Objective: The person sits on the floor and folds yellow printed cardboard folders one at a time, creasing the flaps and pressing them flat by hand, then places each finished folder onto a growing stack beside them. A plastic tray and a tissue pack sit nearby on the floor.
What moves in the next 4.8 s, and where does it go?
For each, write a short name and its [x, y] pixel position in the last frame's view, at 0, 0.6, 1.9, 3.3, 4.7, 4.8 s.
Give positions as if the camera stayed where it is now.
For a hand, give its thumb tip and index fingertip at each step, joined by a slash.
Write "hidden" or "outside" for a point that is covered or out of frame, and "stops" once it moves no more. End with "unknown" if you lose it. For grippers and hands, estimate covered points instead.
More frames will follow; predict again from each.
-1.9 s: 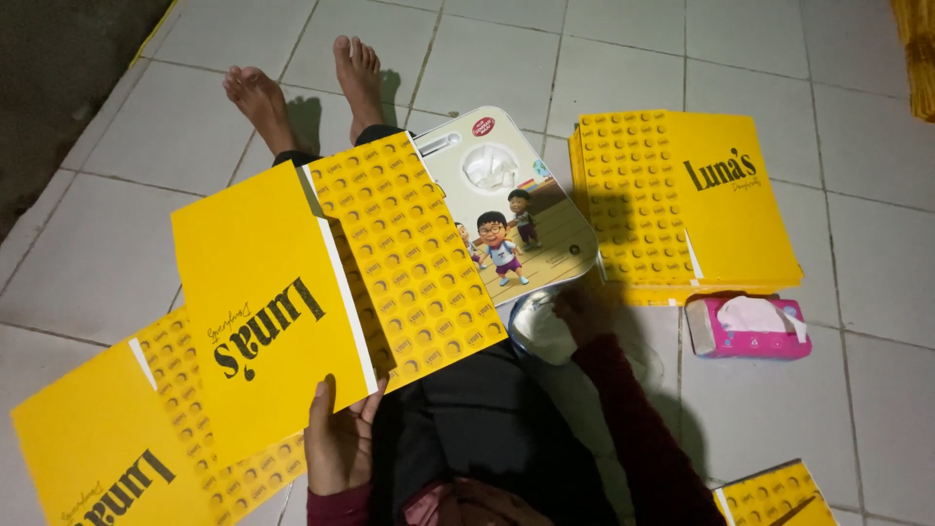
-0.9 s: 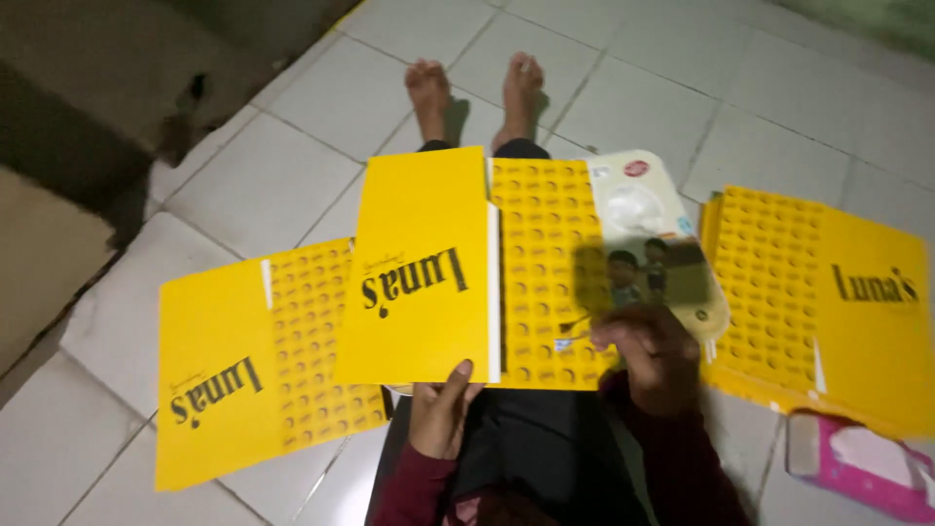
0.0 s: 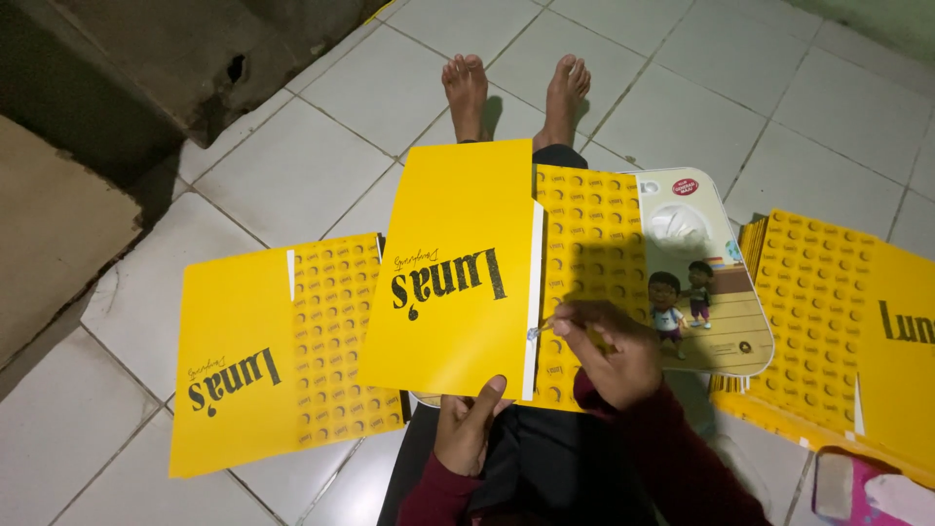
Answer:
thin glue applicator stick: [549, 324] [547, 320] [552, 311] [553, 252] [550, 294] [551, 303]
right hand: [559, 332]/[562, 315] [559, 326]/[562, 313] [560, 310]/[562, 308] [564, 239]/[569, 235] [563, 284]/[568, 280] [564, 292]/[567, 288]

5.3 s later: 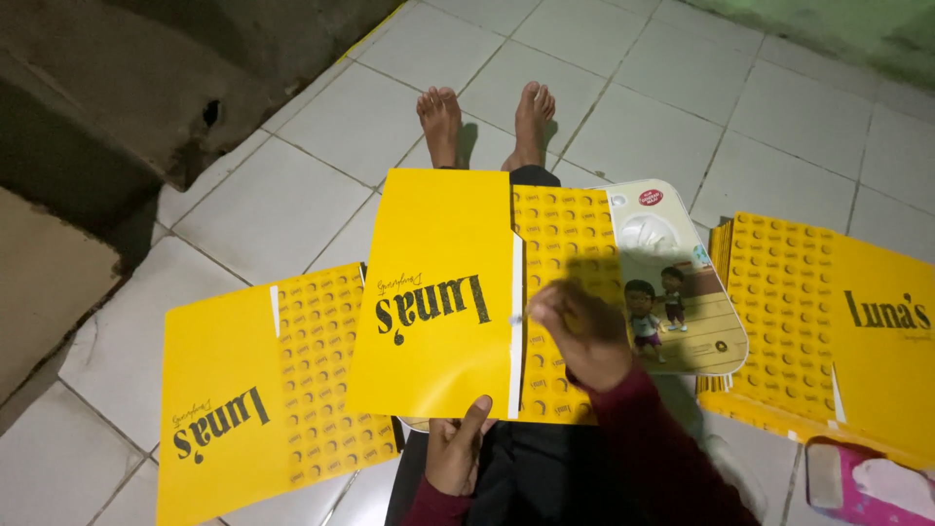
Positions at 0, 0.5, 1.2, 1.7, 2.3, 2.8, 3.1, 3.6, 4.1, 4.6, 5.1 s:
yellow Luna's cardboard folder: [501, 297] [501, 292] [501, 296] [499, 307] [486, 307] [486, 309] [489, 310] [502, 300] [527, 302] [526, 303] [518, 300]
thin glue applicator stick: [526, 314] [528, 337] [525, 371] [570, 435] [531, 411] [531, 409] [532, 420] [801, 475] [683, 419] [659, 426] hidden
left hand: [482, 405]/[476, 381] [481, 408]/[474, 381] [481, 406]/[472, 379] [482, 399]/[489, 391] [472, 377]/[475, 382] [474, 380]/[481, 381] [474, 381]/[481, 382] [488, 397]/[492, 384] [502, 405]/[496, 386] [496, 402]/[493, 387] [484, 405]/[489, 405]
right hand: [539, 311]/[540, 311] [539, 344]/[538, 337] [538, 382]/[536, 375] [607, 468]/[615, 456] [546, 431]/[560, 436] [542, 441]/[559, 443] [545, 452]/[551, 446] [836, 504]/[837, 507] [693, 440]/[698, 427] [657, 475]/[662, 441] [572, 463]/[554, 437]

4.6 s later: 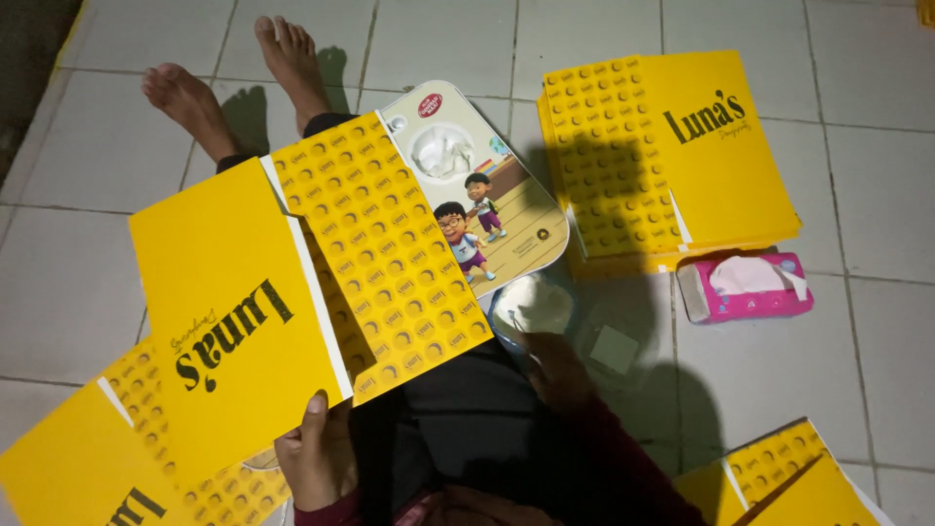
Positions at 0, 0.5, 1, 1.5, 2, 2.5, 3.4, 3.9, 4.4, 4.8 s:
yellow Luna's cardboard folder: [310, 288] [291, 292] [276, 298] [273, 297] [273, 295] [278, 296] [268, 297] [260, 305] [253, 311] [273, 290]
left hand: [318, 401]/[313, 386] [302, 412]/[310, 409] [303, 420]/[297, 395] [311, 419]/[308, 397] [317, 420]/[307, 387] [327, 412]/[327, 398] [324, 405]/[321, 385] [314, 408]/[318, 384] [284, 334]/[272, 296] [299, 295]/[289, 272]
right hand: [530, 366]/[522, 337] [422, 412]/[406, 394] [416, 368]/[406, 365] [410, 389]/[404, 337] [404, 376]/[394, 338] [401, 376]/[397, 357] [380, 425]/[379, 413] [334, 389]/[327, 387] [332, 383]/[324, 388] [349, 379]/[342, 380]

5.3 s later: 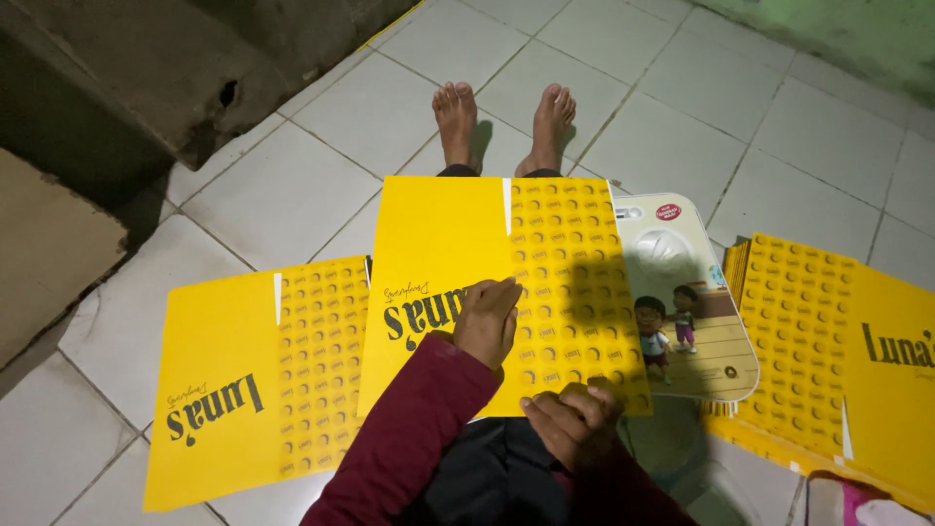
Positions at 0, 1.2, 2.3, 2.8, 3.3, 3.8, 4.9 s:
crumpled white tissue: [662, 250] [662, 250] [662, 250] [662, 250] [596, 330] [534, 406] [522, 314]
left hand: [510, 312]/[519, 289] [530, 335]/[519, 289] [535, 358]/[523, 286] [533, 360]/[521, 287] [534, 345]/[525, 289] [533, 365]/[520, 290] [508, 315]/[518, 289]
right hand: [526, 408]/[525, 402] [529, 408]/[518, 403] [530, 409]/[526, 406] [530, 412]/[528, 408] [604, 324]/[616, 285] [555, 409]/[537, 380] [531, 344]/[517, 321]

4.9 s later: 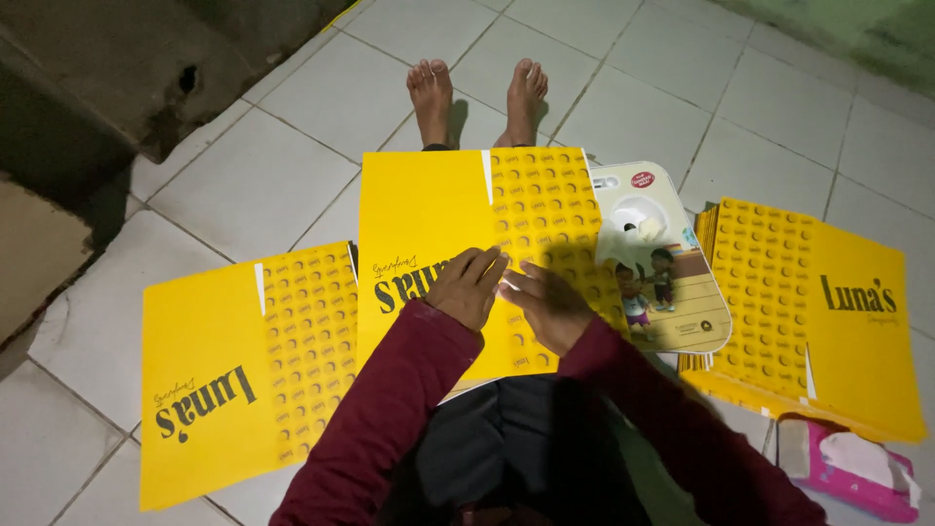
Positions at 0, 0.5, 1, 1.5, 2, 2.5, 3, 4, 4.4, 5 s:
crumpled white tissue: [507, 285] [526, 347] [526, 350] [530, 318] [528, 311] [515, 304] [528, 310] [515, 225] [506, 198] [512, 208]
left hand: [494, 286]/[502, 260] [511, 294]/[507, 258] [517, 308]/[504, 256] [510, 297]/[504, 256] [494, 281]/[505, 259] [491, 280]/[507, 253] [482, 275]/[494, 239] [509, 301]/[475, 231] stops
right hand: [517, 312]/[502, 290] [533, 380]/[516, 356] [531, 374]/[520, 352] [512, 348]/[508, 333] [511, 341]/[507, 326] [507, 321]/[501, 309] [508, 335]/[502, 318] [510, 254]/[491, 225] [512, 229]/[482, 209] [509, 236]/[486, 217]

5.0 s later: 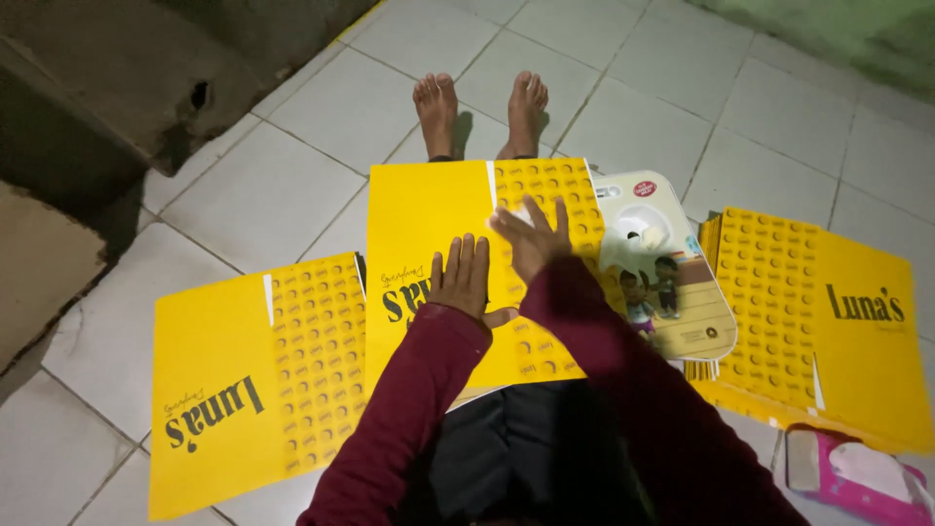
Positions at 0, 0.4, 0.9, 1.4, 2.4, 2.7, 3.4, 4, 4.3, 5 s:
crumpled white tissue: [519, 218] [527, 295] [519, 244] [515, 210] [528, 264] [516, 203] [527, 284] [524, 356] stops
left hand: [516, 309]/[482, 243] [508, 313]/[482, 242] [515, 310]/[482, 242] [514, 309]/[482, 243] [516, 312]/[481, 249] [517, 309]/[480, 248] [503, 279]/[507, 264] [501, 292]/[506, 263] [501, 294]/[507, 265] [520, 317]/[506, 265]
right hand: [515, 246]/[493, 226] [523, 312]/[502, 298] [514, 265]/[499, 245] [511, 243]/[493, 216] [533, 286]/[504, 267] [519, 249]/[493, 213] [532, 317]/[499, 290] [528, 389]/[515, 370] [525, 391]/[514, 375] [517, 385]/[509, 364]

